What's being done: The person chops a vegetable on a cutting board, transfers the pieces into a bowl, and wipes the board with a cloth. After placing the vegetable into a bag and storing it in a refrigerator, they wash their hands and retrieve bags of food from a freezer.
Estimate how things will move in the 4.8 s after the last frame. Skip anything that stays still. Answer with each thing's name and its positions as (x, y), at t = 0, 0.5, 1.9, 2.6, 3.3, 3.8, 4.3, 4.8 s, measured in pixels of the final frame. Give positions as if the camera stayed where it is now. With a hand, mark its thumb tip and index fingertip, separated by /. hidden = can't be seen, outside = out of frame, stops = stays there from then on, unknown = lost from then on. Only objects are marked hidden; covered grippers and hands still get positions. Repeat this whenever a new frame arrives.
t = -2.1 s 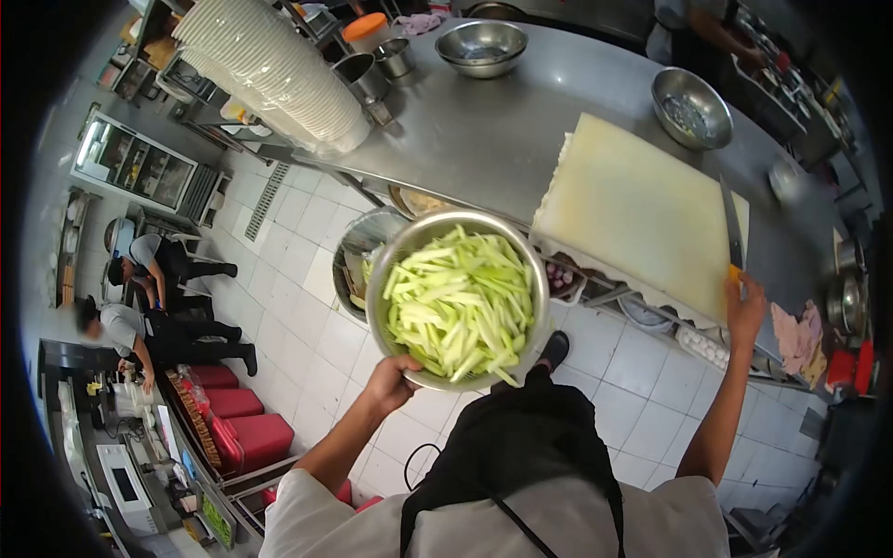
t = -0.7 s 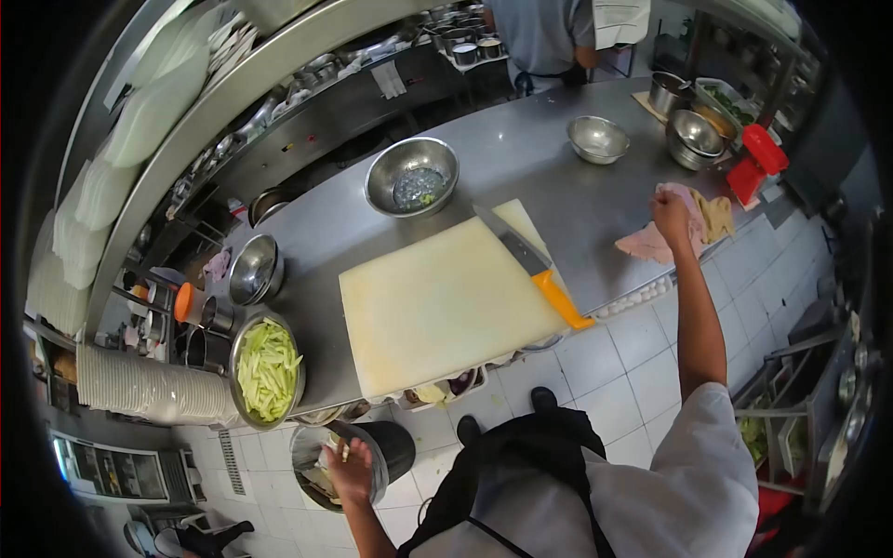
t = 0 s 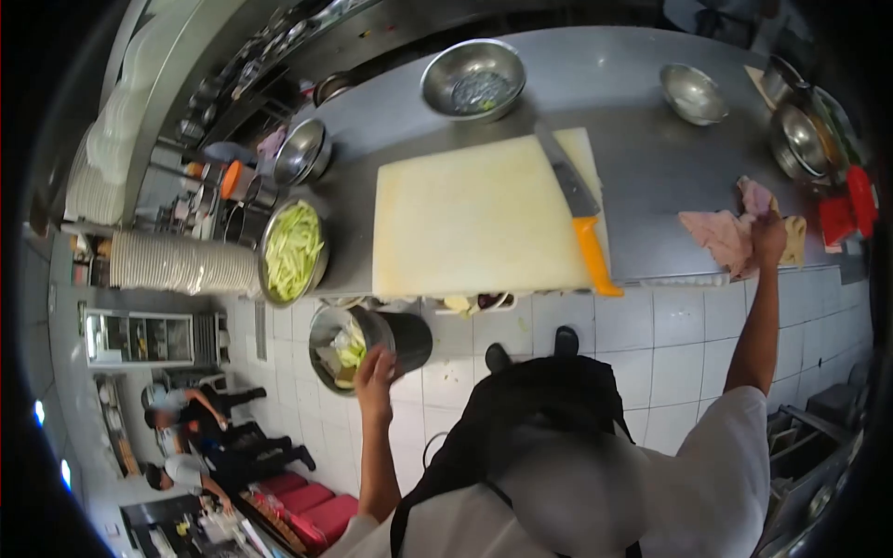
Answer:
orange-handled chef's knife: (582, 209) (582, 209) (536, 295) (620, 274) (626, 250) (673, 293) (673, 298) (652, 297)
pink cloth: (728, 230) (783, 162) (421, 223) (412, 209) (440, 203) (485, 200) (483, 160) (399, 225)
left hand: (386, 356)/(384, 347) (484, 273)/(499, 242) (399, 224)/(411, 219) (426, 217)/(423, 205) (439, 218)/(446, 191) (520, 187)/(517, 171) (489, 173)/(490, 165) (404, 245)/(401, 227)
right hand: (756, 209)/(766, 210) (808, 150)/(812, 134) (575, 352)/(570, 320) (622, 345)/(635, 316) (621, 325)/(635, 294) (658, 365)/(676, 343) (653, 364)/(672, 341) (637, 367)/(655, 340)

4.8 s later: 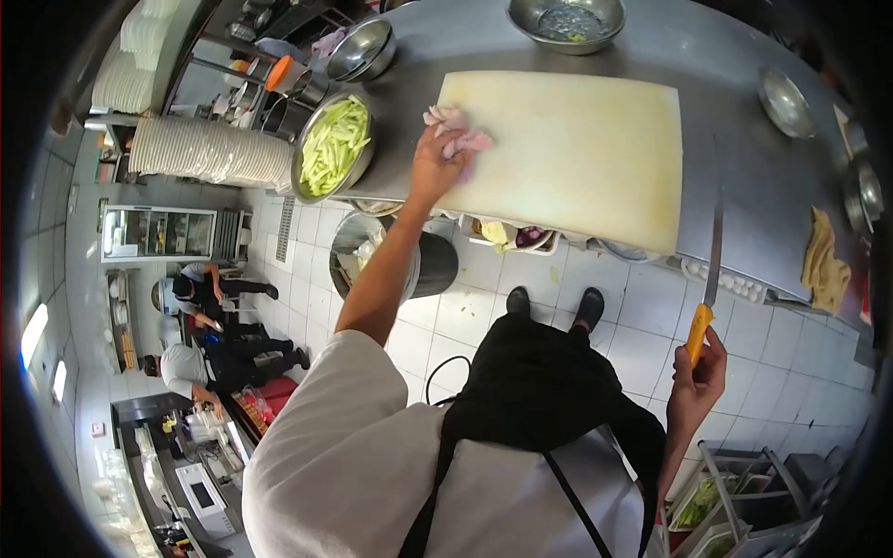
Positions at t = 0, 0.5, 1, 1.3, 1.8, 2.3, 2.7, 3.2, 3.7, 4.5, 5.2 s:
steel colander bowl: (333, 146) (333, 146) (333, 146) (333, 146) (333, 146) (333, 146) (333, 146) (333, 146) (333, 149) (357, 155) (710, 347)
sliced green vegetable strips: (333, 145) (333, 145) (333, 145) (333, 145) (333, 145) (333, 145) (333, 145) (333, 145) (336, 148) (359, 154) (711, 345)
orange-handled chef's knife: (712, 283) (719, 286) (684, 246) (696, 255) (743, 311) (734, 281) (616, 154) (554, 132) stops
pink cloth: (458, 134) (685, 162) (462, 111) (431, 186) (649, 123) (510, 89) (442, 145) (418, 148) stops
left hand: (462, 154)/(463, 134) (684, 197)/(701, 194) (468, 122)/(469, 106) (432, 202)/(440, 183) (680, 140)/(698, 135) (512, 122)/(521, 112) (452, 162)/(436, 129) (359, 147)/(349, 124) (280, 184)/(266, 184) (317, 214)/(326, 202) (615, 336)/(647, 310)
right hand: (681, 351)/(705, 329) (685, 354)/(711, 335) (665, 335)/(688, 308) (676, 341)/(698, 315) (699, 383)/(725, 366) (695, 364)/(722, 344) (655, 232)/(657, 195) (459, 165)/(456, 141) (350, 167)/(359, 167) (365, 195)/(373, 183) (651, 442)/(680, 405)

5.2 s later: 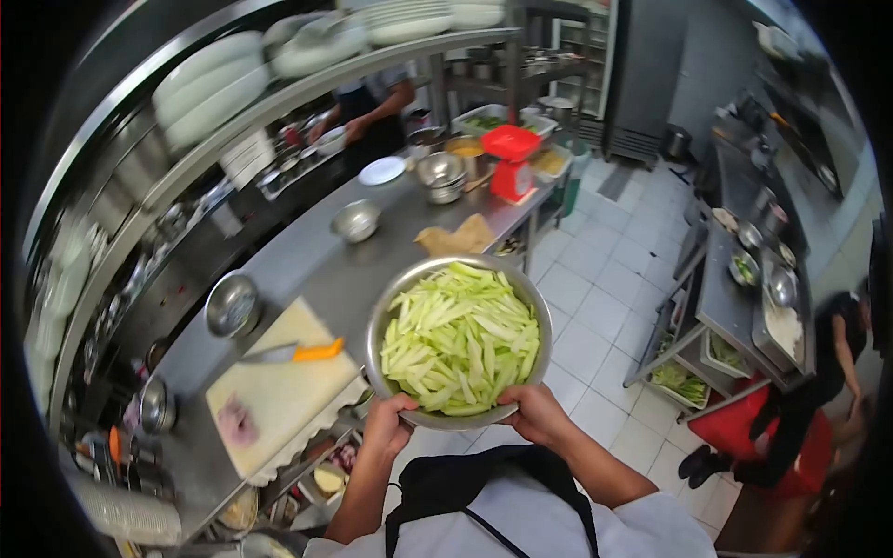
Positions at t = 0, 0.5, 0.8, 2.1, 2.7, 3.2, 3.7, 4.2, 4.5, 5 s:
steel colander bowl: (459, 340) (470, 336) (488, 344) (521, 334) (647, 316) (671, 312) (684, 316) stops
sliced green vegetable strips: (459, 339) (470, 336) (487, 345) (519, 334) (647, 315) (671, 311) (685, 314) stops
left hand: (412, 399)/(415, 375) (382, 350)/(384, 341) (399, 308)/(406, 291) (394, 287)/(392, 283) (438, 238)/(432, 240) (511, 170)/(507, 169) (688, 138)/(686, 140) (727, 95)/(726, 100) (745, 107)/(742, 108) (763, 119)/(760, 116)
right hand: (500, 397)/(490, 372) (465, 387)/(470, 371) (465, 391)/(477, 378) (459, 388)/(482, 381) (617, 315)/(624, 315) (650, 297)/(653, 302) (702, 210)/(705, 214) (745, 169)/(747, 172) (745, 160)/(747, 163) (740, 158)/(742, 165)

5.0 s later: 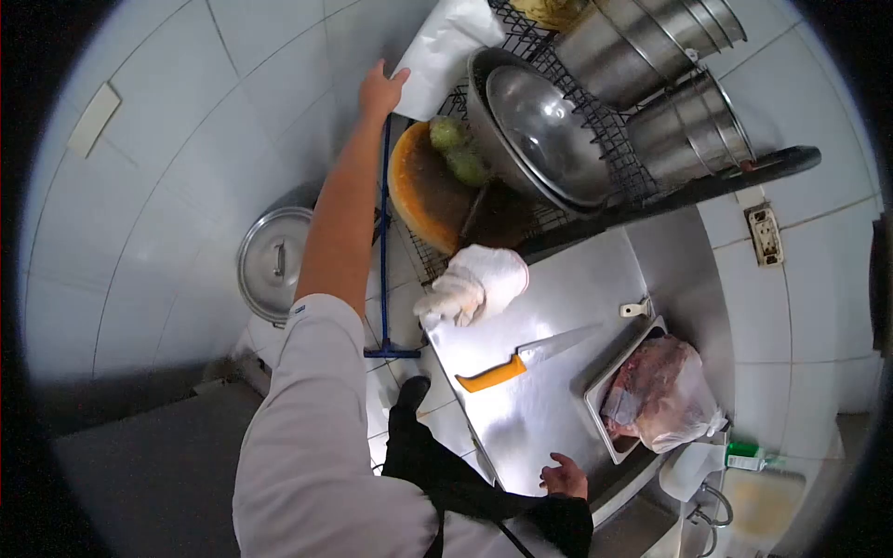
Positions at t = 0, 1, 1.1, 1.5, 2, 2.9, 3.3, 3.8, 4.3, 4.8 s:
clear plastic bag with blue print: (444, 53) (437, 69) (453, 73) (472, 72) (435, 85) outside (450, 21) (400, 75) (497, 440) outside
left hand: (406, 69)/(382, 63) (393, 63)/(384, 62) (409, 86)/(400, 84) (428, 58)/(411, 54) outside outside outside (419, 155)/(413, 155) (598, 551)/(618, 546) outside
right hand: (545, 471)/(551, 457) (546, 477)/(551, 462) (548, 486)/(553, 472) (550, 522)/(554, 511) (584, 322)/(608, 293) (590, 5)/outside (577, 36)/outside (489, 171)/(487, 165) (532, 407)/(530, 345) outside

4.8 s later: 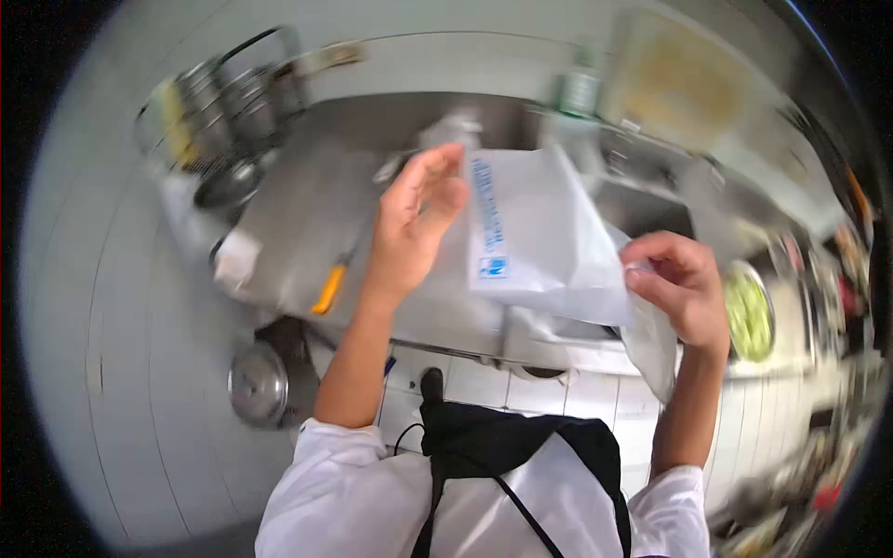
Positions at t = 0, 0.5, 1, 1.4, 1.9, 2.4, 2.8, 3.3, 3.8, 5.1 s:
steel colander bowl: (746, 314) (746, 314) (746, 314) (746, 314) (746, 314) (746, 314) (746, 314) (746, 314) (746, 314) (790, 285)
sliced green vegetable strips: (746, 314) (746, 314) (746, 314) (746, 314) (746, 314) (746, 314) (746, 314) (746, 314) (746, 314) (780, 285)
clear plastic bag with blue print: (551, 237) (717, 434) (720, 519) (732, 539) (698, 548) (741, 539) (794, 422) (733, 281) (713, 214) (771, 279)
left hand: (471, 193)/(453, 157) (635, 399)/(650, 378) (704, 523)/(709, 510) (731, 533)/(727, 532) (729, 527)/(728, 530) (774, 518)/(771, 508) (773, 361)/(782, 347) (681, 267)/(695, 268) (708, 280)/(699, 275) (785, 313)/(782, 321)
right hand: (628, 283)/(623, 258) (744, 495)/(751, 484) outside/(739, 554) outside outside (752, 539)/(777, 529) (834, 438)/(844, 418) (785, 258)/(782, 249) (746, 222)/(744, 217) (805, 238)/(803, 230)

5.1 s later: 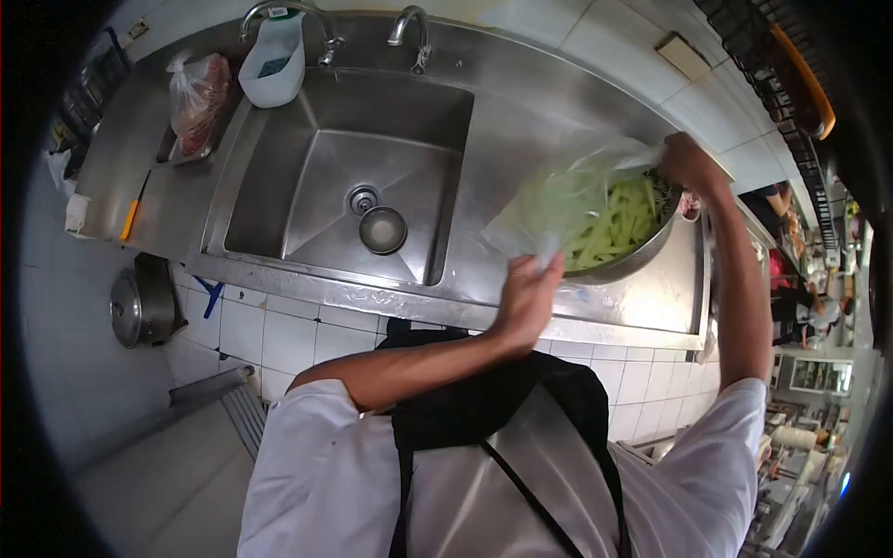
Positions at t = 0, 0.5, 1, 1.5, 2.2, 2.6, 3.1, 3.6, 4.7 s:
steel colander bowl: (617, 223) (603, 240) (595, 233) (604, 261) (636, 255) (712, 305) (650, 304) (657, 301) (657, 301)
sliced green vegetable strips: (593, 219) (523, 242) (509, 234) (491, 228) (510, 236) (529, 257) (562, 247) (577, 273) (555, 260)
clear plastic bag with blue print: (561, 202) (523, 227) (511, 226) (504, 223) (516, 234) (549, 253) (570, 246) (581, 280) (557, 275)
left hand: (558, 259)/(561, 273) (565, 289)/(574, 301) (562, 308)/(567, 321) (571, 311)/(569, 296) (542, 251)/(543, 245) (577, 214)/(586, 199) (621, 177)/(627, 153) (512, 199)/(532, 159) (575, 175)/(557, 163)
right hand: (666, 161)/(666, 150) (625, 153)/(621, 146) (616, 159)/(615, 153) (639, 176)/(638, 170) (702, 191)/(701, 171) (788, 342)/(800, 328) (671, 354)/(682, 356) (593, 364)/(591, 351) (678, 329)/(678, 322)

